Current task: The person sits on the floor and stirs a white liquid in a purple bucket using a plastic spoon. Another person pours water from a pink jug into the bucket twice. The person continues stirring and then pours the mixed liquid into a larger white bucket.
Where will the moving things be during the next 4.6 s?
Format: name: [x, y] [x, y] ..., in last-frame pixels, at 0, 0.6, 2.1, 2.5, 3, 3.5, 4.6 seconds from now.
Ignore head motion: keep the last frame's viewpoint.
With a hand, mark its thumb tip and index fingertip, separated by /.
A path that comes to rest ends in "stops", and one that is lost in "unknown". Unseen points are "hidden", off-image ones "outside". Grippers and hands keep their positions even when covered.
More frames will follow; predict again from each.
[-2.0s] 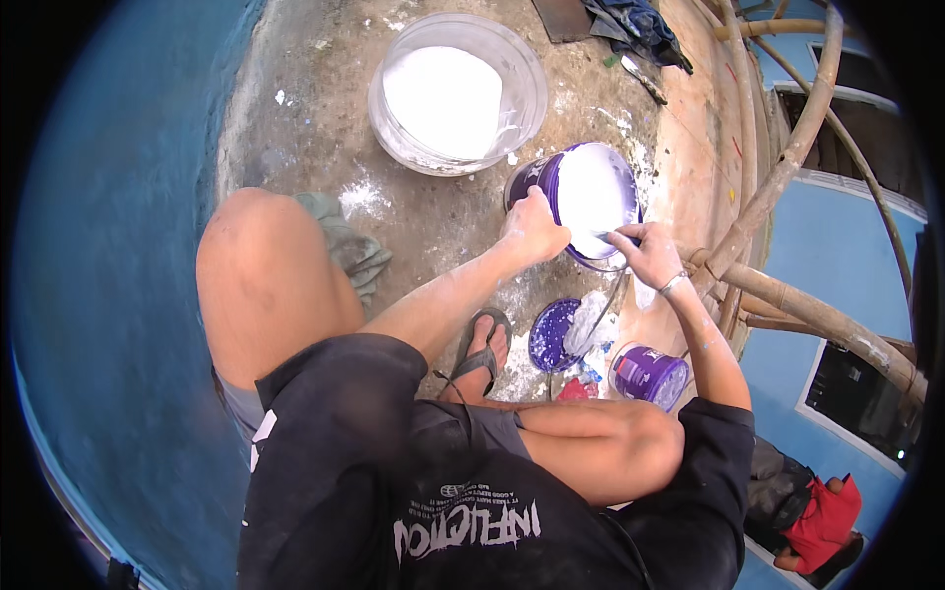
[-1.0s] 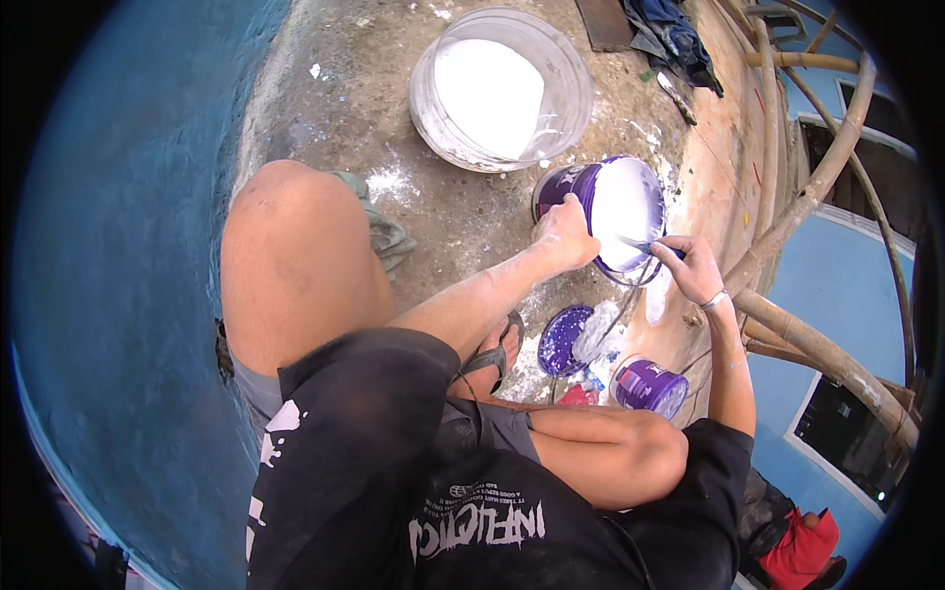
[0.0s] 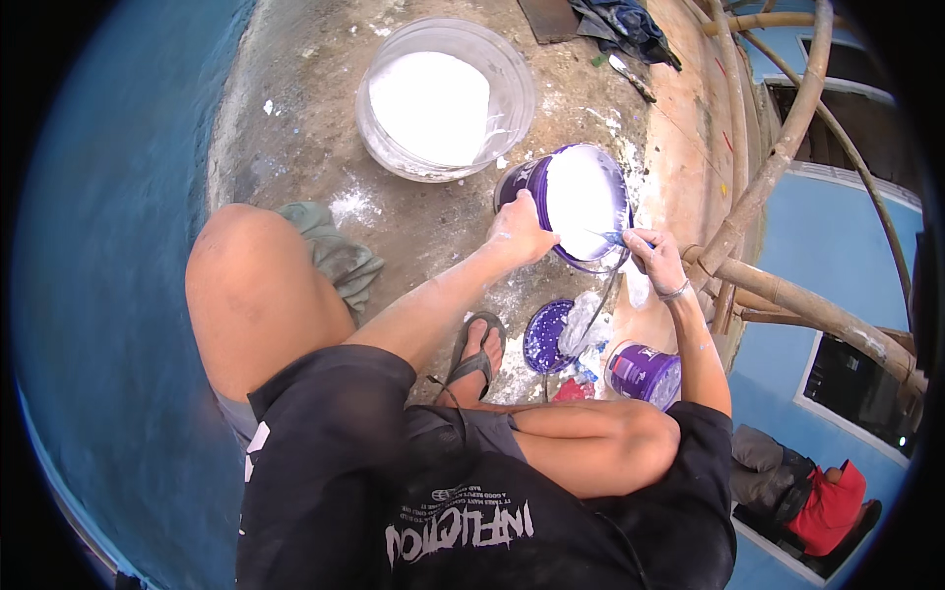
blue-handled plastic ladle: [610, 236] [627, 237] [619, 249] [630, 247] [568, 207] [610, 228] [590, 221]
right hand: [625, 233]/[619, 247] [640, 257]/[642, 244] [637, 253]/[637, 265] [648, 260]/[640, 259] [578, 205]/[571, 207] [624, 232]/[624, 244] [599, 225]/[593, 233]

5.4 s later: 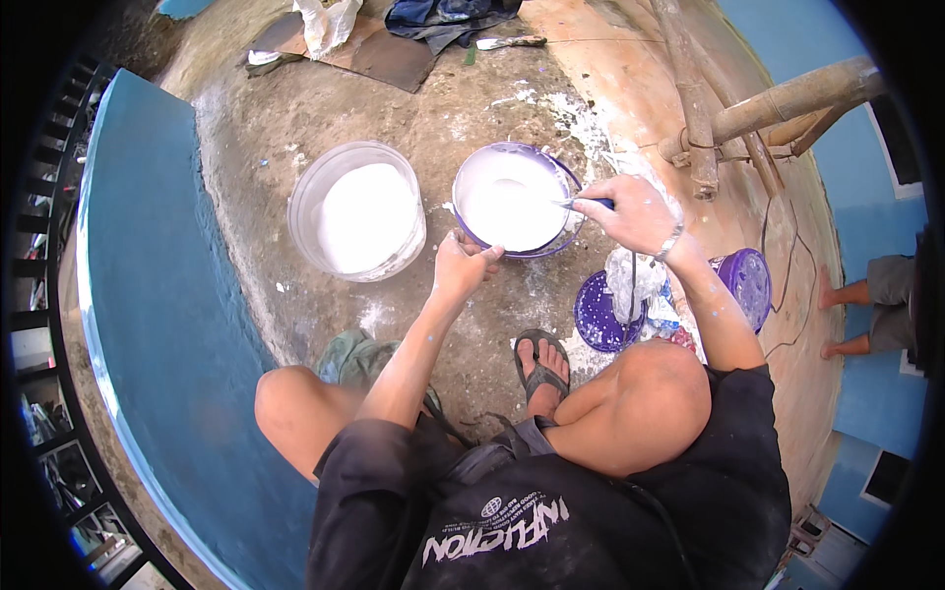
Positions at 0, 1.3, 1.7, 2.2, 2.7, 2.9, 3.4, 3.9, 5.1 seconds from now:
blue-handled plastic ladle: [565, 204] [557, 183] [527, 207] [559, 186] [506, 194] [512, 201] [546, 221] [542, 187] [526, 190]
left hand: [500, 249]/[477, 244] [512, 242]/[481, 234] [515, 245]/[483, 237] [519, 241]/[489, 229] [512, 242]/[482, 231] [513, 244]/[486, 233] [510, 240]/[483, 230] [517, 239]/[487, 226] [509, 250]/[479, 237]
right hand: [582, 208]/[579, 200] [555, 192]/[563, 190] [535, 194]/[550, 200] [567, 186]/[576, 180] [516, 202]/[521, 191] [535, 209]/[527, 199] [579, 217]/[551, 217] [552, 192]/[554, 187] [535, 198]/[535, 193]

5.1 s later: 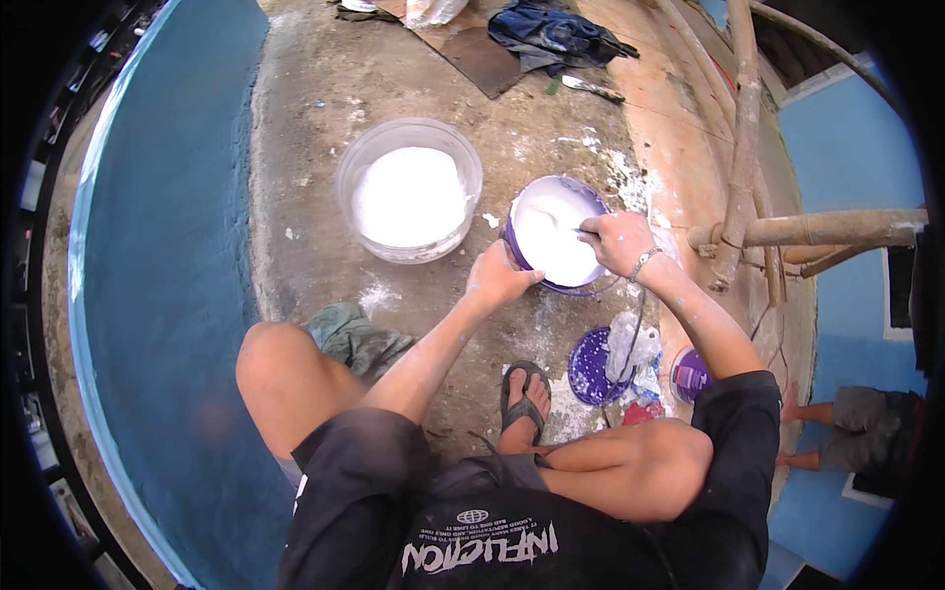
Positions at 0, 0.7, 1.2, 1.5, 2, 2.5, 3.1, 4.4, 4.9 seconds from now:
blue-handled plastic ladle: [577, 230] [603, 239] [600, 249] [575, 261] [603, 260] [616, 248] [626, 266] [624, 268] [615, 278]
right hand: [584, 240]/[584, 236] [638, 253]/[625, 246] [607, 252]/[610, 249] [586, 252]/[599, 261] [622, 254]/[627, 268] [644, 275]/[646, 267] [658, 287]/[658, 291] [658, 288]/[658, 292] [645, 301]/[649, 310]

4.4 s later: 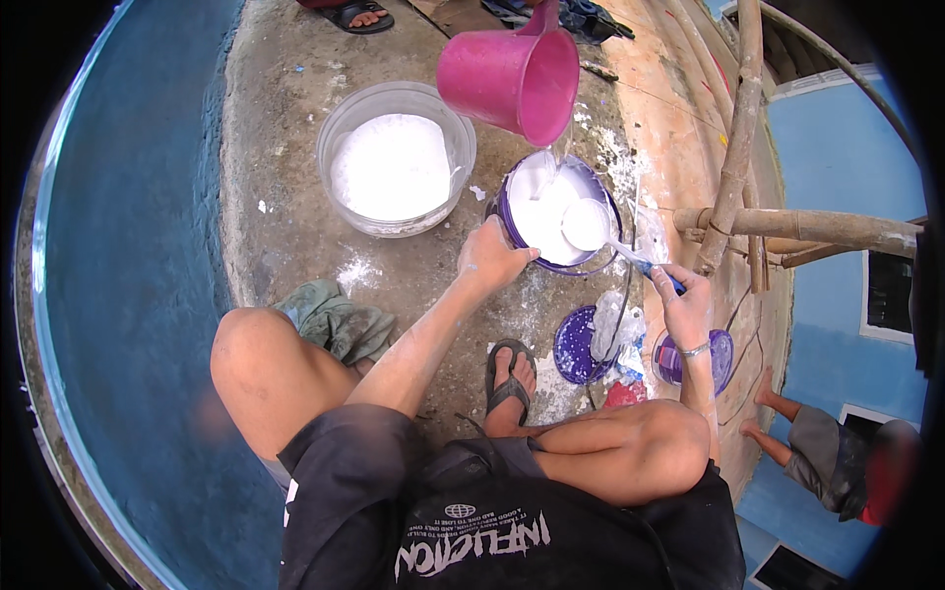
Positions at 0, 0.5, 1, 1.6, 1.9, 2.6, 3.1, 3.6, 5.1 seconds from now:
blue-handled plastic ladle: [620, 249] [610, 259] [570, 199] [572, 228] [598, 221] [586, 231] [582, 236] [599, 228] [585, 216]
right hand: [655, 272]/[654, 275] [640, 284]/[642, 293] [600, 212]/[588, 200] [576, 222]/[579, 230] [609, 218]/[610, 223] [593, 240]/[598, 240] [594, 236]/[589, 242] [612, 242]/[615, 241] [597, 224]/[605, 223]

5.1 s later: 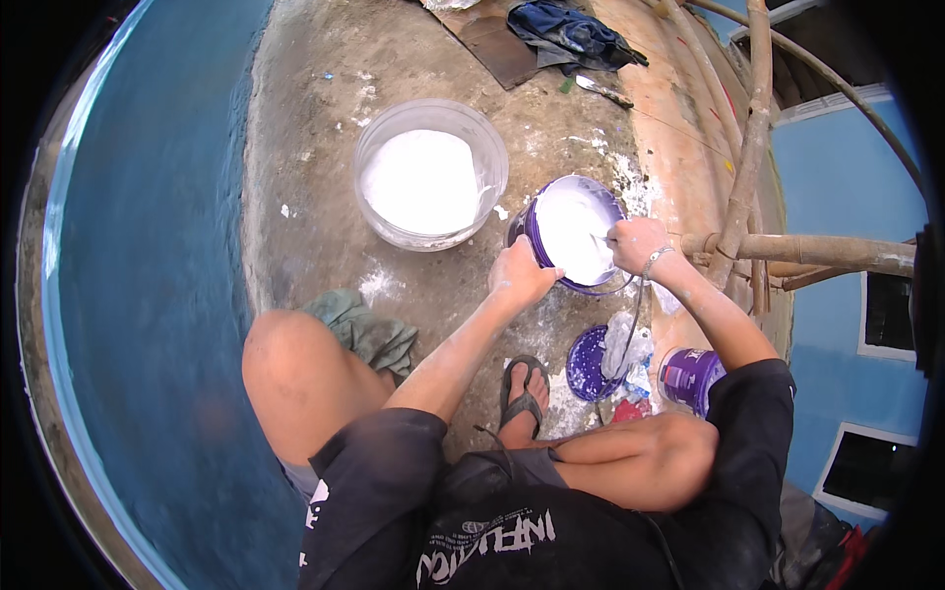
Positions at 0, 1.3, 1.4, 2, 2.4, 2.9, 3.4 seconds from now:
blue-handled plastic ladle: [604, 239] [608, 254] [603, 269] [647, 260] [623, 259] [580, 249] [639, 239]
right hand: [615, 247]/[622, 247] [613, 261]/[616, 261] [604, 269]/[604, 268] [676, 281]/[674, 270] [634, 263]/[640, 260] [587, 250]/[585, 258] [674, 279]/[675, 266]

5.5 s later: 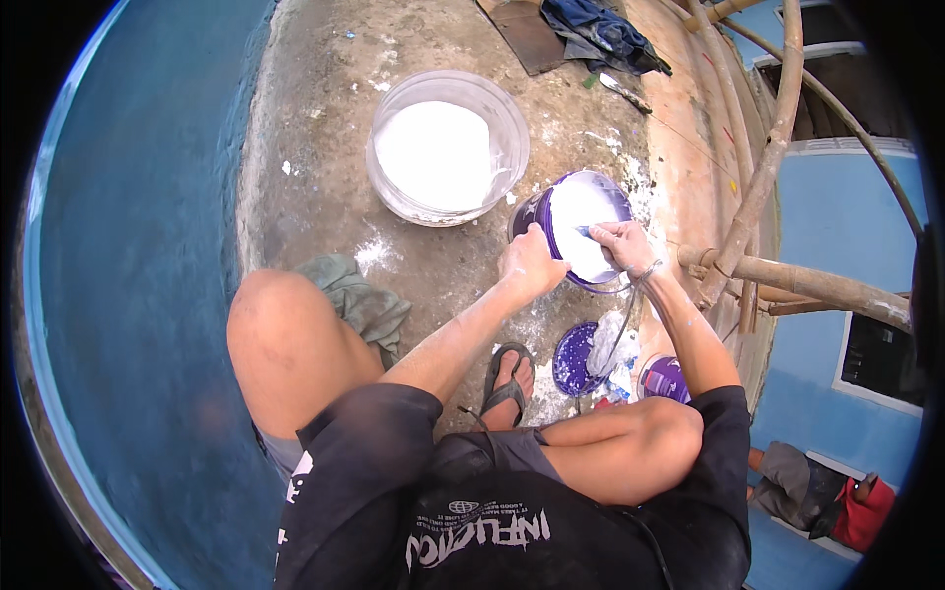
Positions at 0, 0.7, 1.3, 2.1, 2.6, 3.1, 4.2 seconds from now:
blue-handled plastic ladle: [585, 232] [625, 253] [612, 253] [608, 241] [639, 252] [585, 242] [621, 243]
right hand: [591, 234]/[587, 239] [665, 268]/[664, 258] [613, 258]/[616, 255] [619, 244]/[614, 258] [646, 265]/[650, 266] [590, 248]/[593, 245] [642, 269]/[645, 263]

